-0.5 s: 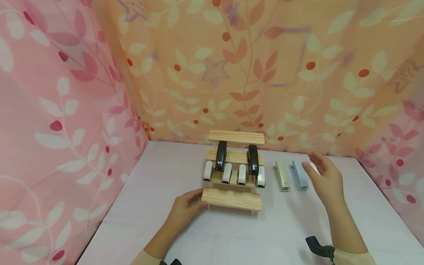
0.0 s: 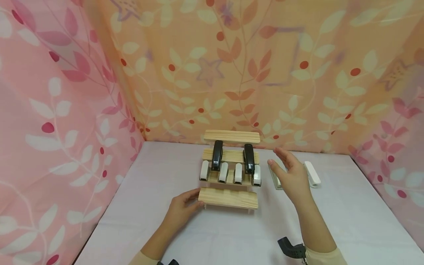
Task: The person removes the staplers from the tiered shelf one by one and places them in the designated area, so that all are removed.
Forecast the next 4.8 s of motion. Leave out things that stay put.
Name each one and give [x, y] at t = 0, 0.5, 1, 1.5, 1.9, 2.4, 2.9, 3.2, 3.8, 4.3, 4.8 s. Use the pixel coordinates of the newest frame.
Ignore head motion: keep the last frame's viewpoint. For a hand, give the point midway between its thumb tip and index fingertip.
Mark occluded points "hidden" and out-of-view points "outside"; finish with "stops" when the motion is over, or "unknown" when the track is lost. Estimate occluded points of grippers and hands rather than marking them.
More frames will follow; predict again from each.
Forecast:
black stapler: [249, 158] [249, 158] [249, 158] [249, 158] [249, 158] [249, 157] [253, 155] [257, 151] [288, 144] [315, 146] [324, 147]
right hand: [272, 154] [252, 160] [249, 162] [247, 162] [248, 162] [250, 161] [256, 158] [261, 154] [295, 149] [322, 152] [332, 153]

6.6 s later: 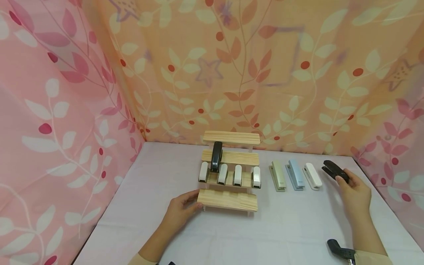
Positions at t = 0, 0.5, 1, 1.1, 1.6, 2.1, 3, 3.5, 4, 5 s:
black stapler: [335, 172] [332, 175] [330, 176] stops
right hand: [343, 173] [339, 176] [337, 180] [337, 180] [336, 181] [336, 183] [343, 175] [333, 155] [284, 145] [221, 154]

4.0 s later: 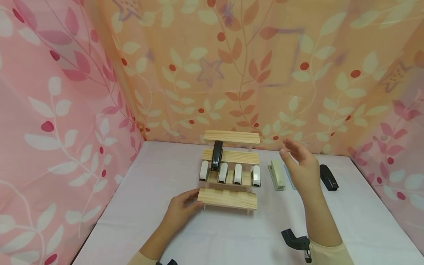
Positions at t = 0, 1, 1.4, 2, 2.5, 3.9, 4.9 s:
black stapler: [217, 155] [217, 155] [217, 155] [217, 156] [217, 155] [222, 154] [254, 137]
right hand: [284, 144] [222, 153] [218, 157] [215, 159] [215, 160] [222, 157] [259, 143]

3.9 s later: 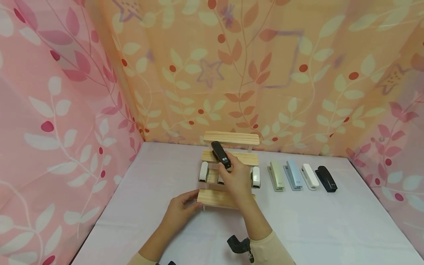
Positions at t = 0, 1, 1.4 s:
black stapler: [221, 155] [254, 138] [284, 145]
right hand: [222, 157] [258, 143] [290, 154]

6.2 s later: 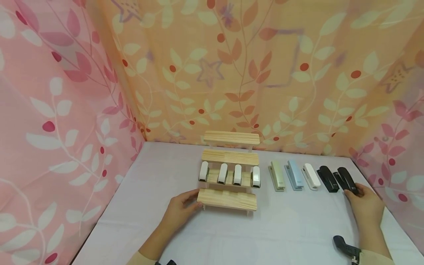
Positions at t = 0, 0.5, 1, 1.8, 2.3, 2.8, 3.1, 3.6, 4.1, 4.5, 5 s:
small white stapler: [256, 177] [256, 177] [256, 177] [256, 177] [256, 177] [256, 177] [256, 177] [255, 175] [255, 175] [256, 175] [270, 173]
right hand: [355, 188] [356, 187] [365, 170] [309, 151] [267, 158] [255, 165] [252, 169] [253, 171] [254, 172] [255, 172] [269, 170]

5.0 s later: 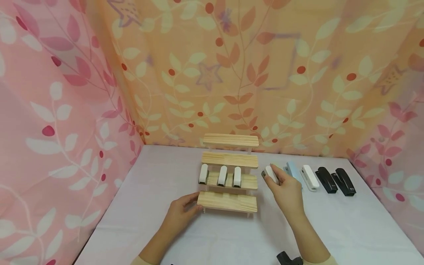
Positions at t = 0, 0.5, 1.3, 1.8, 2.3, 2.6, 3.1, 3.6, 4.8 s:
small white stapler: [270, 174] [286, 184] [289, 193] [288, 196] [287, 198] [286, 198] [285, 199] [285, 200] [282, 206]
right hand: [269, 171] [285, 180] [288, 189] [287, 193] [287, 196] [286, 196] [285, 197] [285, 198] [275, 176]

